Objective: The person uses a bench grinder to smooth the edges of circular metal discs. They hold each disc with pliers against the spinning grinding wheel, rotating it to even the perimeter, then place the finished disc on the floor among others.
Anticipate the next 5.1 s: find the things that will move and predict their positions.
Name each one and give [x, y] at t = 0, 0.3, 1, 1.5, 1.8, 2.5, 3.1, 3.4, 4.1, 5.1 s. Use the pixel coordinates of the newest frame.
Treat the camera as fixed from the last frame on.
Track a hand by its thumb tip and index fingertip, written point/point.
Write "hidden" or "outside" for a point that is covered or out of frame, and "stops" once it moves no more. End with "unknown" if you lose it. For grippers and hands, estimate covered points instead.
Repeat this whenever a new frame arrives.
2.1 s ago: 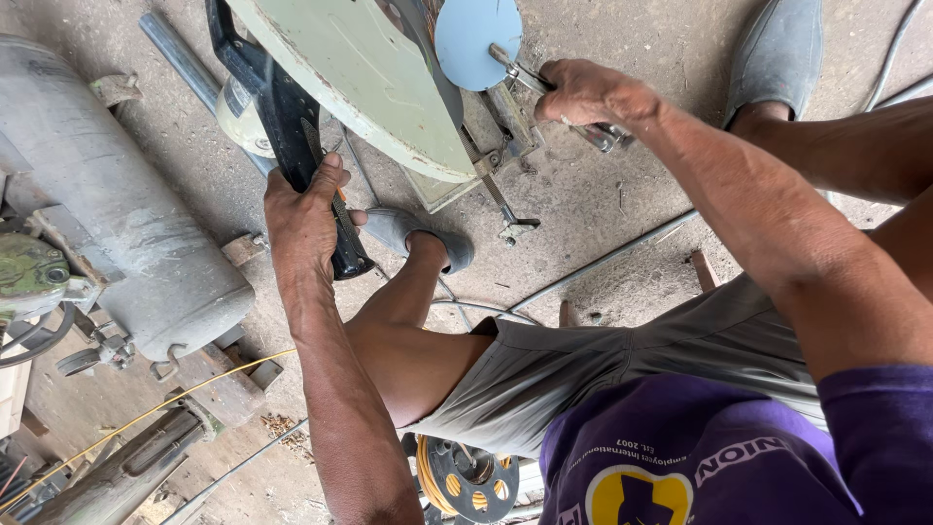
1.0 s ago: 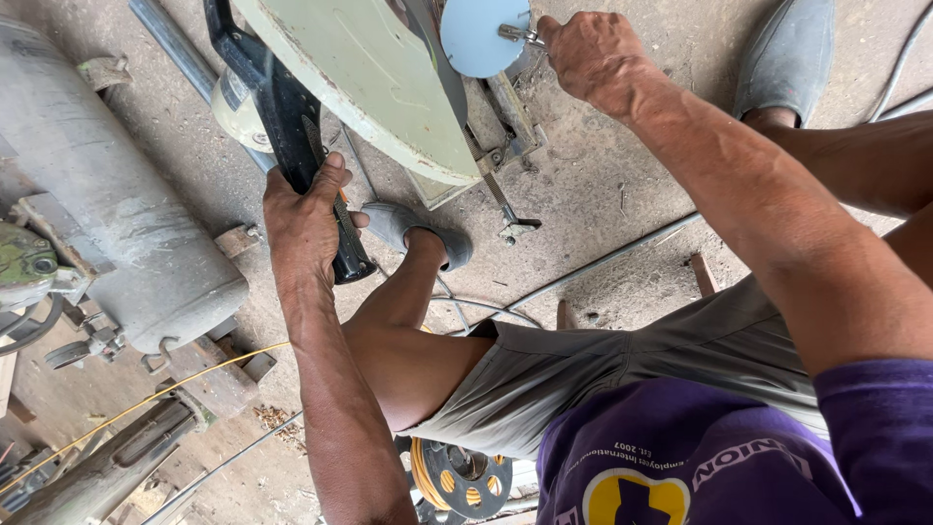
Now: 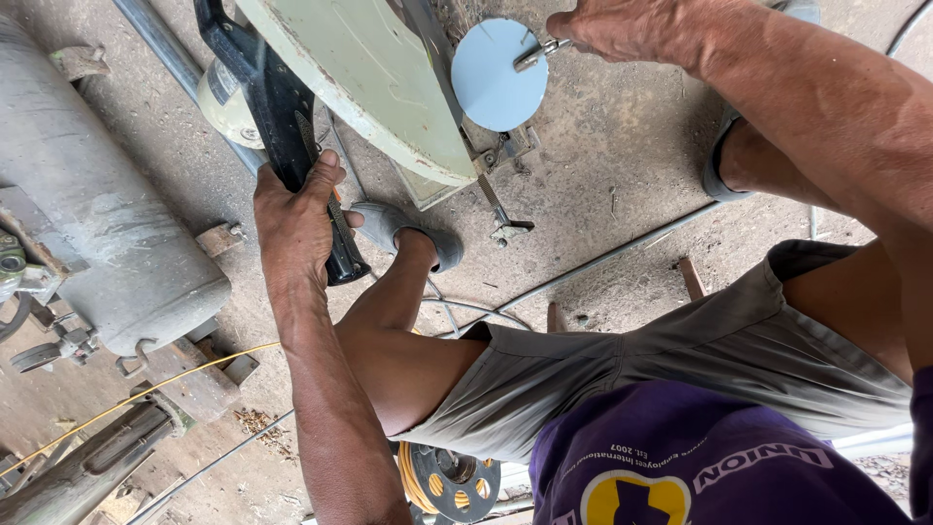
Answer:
light blue metal disc: [499, 74] [489, 59] [467, 24] [475, 42] [479, 49] [468, 24] [472, 23] [464, 14] [480, 30] [492, 37]
silver locking pliers: [548, 48] [540, 40] [523, 23] [531, 30] [534, 35] [521, 36] [505, 76] [484, 73] [517, 79] [556, 38]

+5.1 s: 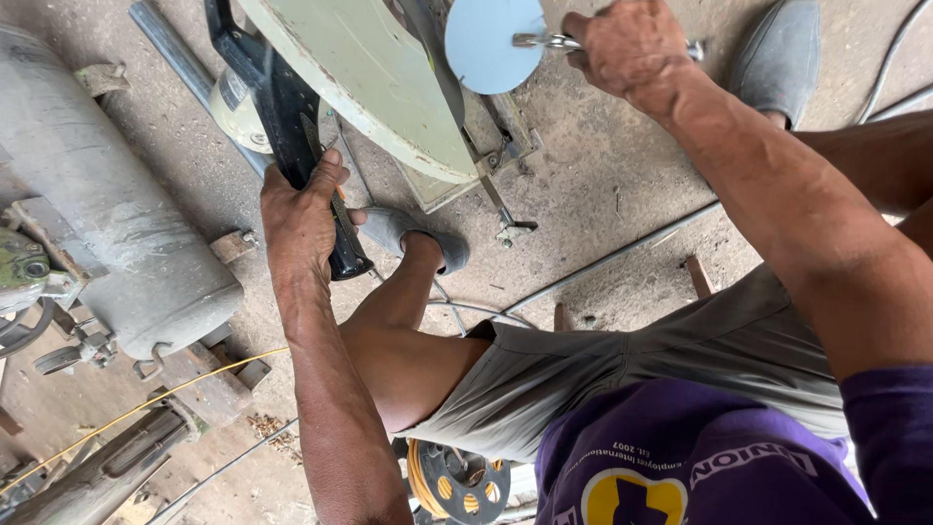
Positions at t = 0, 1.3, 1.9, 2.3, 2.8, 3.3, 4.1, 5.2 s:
light blue metal disc: [494, 42] [500, 71] [504, 29] [490, 27] [496, 71] [491, 47] [482, 38] [487, 46]
silver locking pliers: [557, 41] [552, 43] [564, 65] [557, 32] [562, 51] [561, 36] [534, 67] [549, 57]
right hand: [584, 56]/[592, 49] [589, 31]/[573, 20] [566, 92]/[564, 60] [557, 56]/[554, 37] [569, 65]/[558, 58] [578, 59]/[552, 40] [550, 92]/[537, 67] [554, 85]/[544, 62]

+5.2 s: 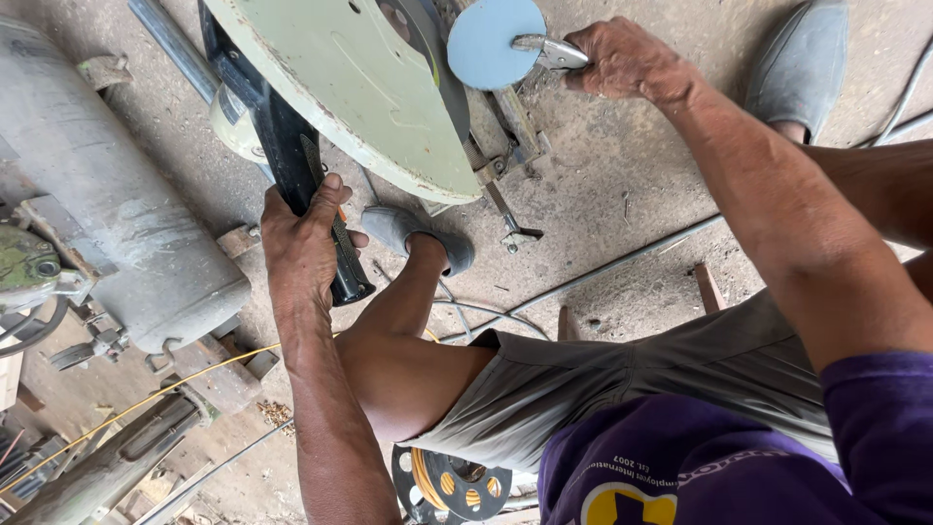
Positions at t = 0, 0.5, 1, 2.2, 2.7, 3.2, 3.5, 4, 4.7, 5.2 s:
light blue metal disc: [496, 42] [480, 112] [485, 64] [500, 22] [489, 30] [496, 39] [498, 44] [523, 29] [493, 37] [493, 41]
silver locking pliers: [560, 54] [526, 156] [519, 135] [522, 88] [496, 103] [495, 115] [499, 120] [527, 106] [490, 112] [493, 115]
right hand: [564, 83]/[555, 60] [512, 185]/[510, 165] [502, 173]/[505, 137] [513, 102]/[508, 79] [488, 125]/[503, 82] [501, 104]/[471, 109] [493, 133]/[497, 105] [516, 134]/[528, 102] [461, 167]/[508, 96] [480, 158]/[509, 101]

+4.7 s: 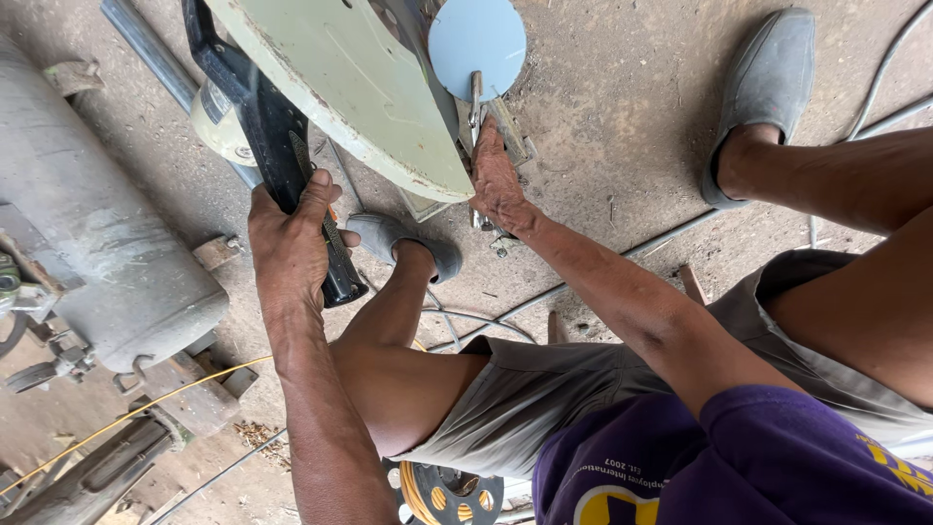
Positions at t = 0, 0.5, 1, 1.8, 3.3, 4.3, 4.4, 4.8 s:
light blue metal disc: [477, 47] [476, 50] [500, 54] [480, 50] [479, 54] [473, 49] [463, 62] [460, 80]
silver locking pliers: [475, 120] [478, 123] [516, 125] [487, 119] [533, 93] [496, 124] [487, 133] [501, 145]
right hand: [446, 174]/[492, 104] [466, 166]/[493, 109] [510, 167]/[521, 116] [481, 165]/[500, 107] [569, 127]/[547, 97] [484, 156]/[507, 134] [478, 164]/[505, 141] [507, 181]/[529, 152]

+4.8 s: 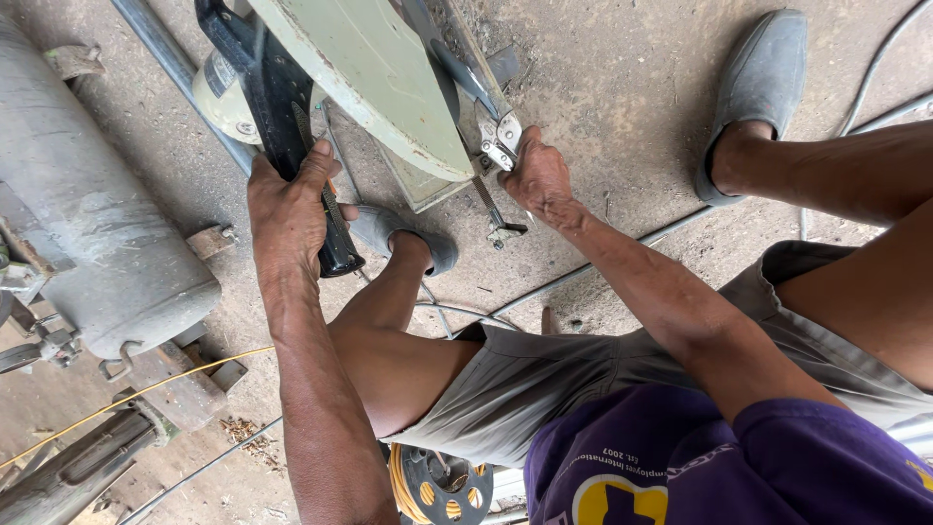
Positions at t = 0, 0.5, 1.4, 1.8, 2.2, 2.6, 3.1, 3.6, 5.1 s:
light blue metal disc: [461, 76] [502, 112] [473, 85] [475, 107] [463, 43] [452, 61] [482, 90] [501, 17] [489, 49]
silver locking pliers: [500, 141] [559, 145] [527, 121] [533, 147] [503, 113] [500, 124] [538, 136] [537, 87] [521, 112]
right hand: [505, 178]/[527, 149] [585, 171]/[586, 145] [530, 155]/[532, 137] [536, 184]/[542, 150] [504, 144]/[499, 119] [507, 161]/[512, 129] [534, 166]/[546, 143] [537, 127]/[515, 92] [523, 136]/[522, 111]

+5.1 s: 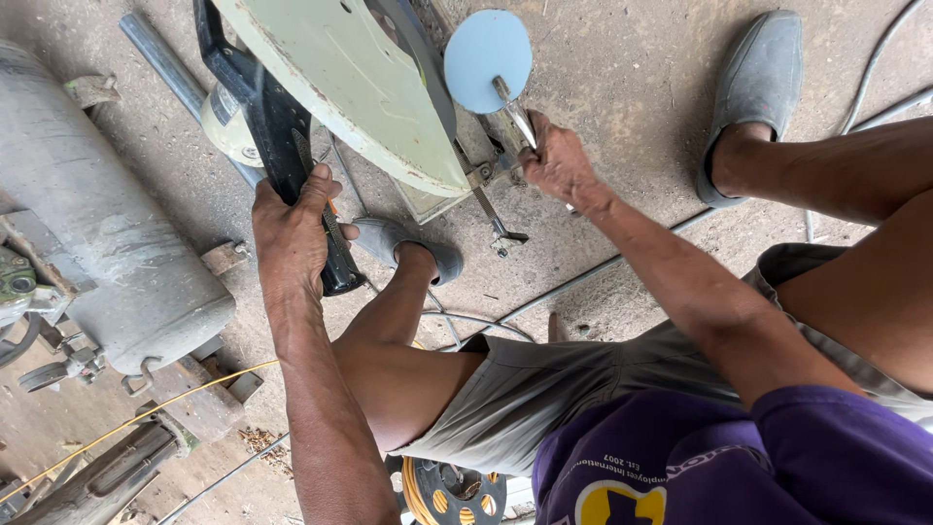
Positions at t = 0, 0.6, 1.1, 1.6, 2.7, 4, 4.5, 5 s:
light blue metal disc: [487, 61] [483, 69] [477, 63] [483, 67] [493, 93] [473, 77] [459, 48] [477, 55]
silver locking pliers: [520, 121] [469, 138] [470, 133] [486, 137] [544, 137] [501, 149] [486, 120] [498, 137]
right hand: [523, 144]/[522, 120] [440, 158]/[466, 139] [496, 129]/[456, 145] [501, 142]/[498, 158] [557, 168]/[557, 150] [503, 167]/[516, 143] [492, 146]/[506, 122] [497, 167]/[515, 127]

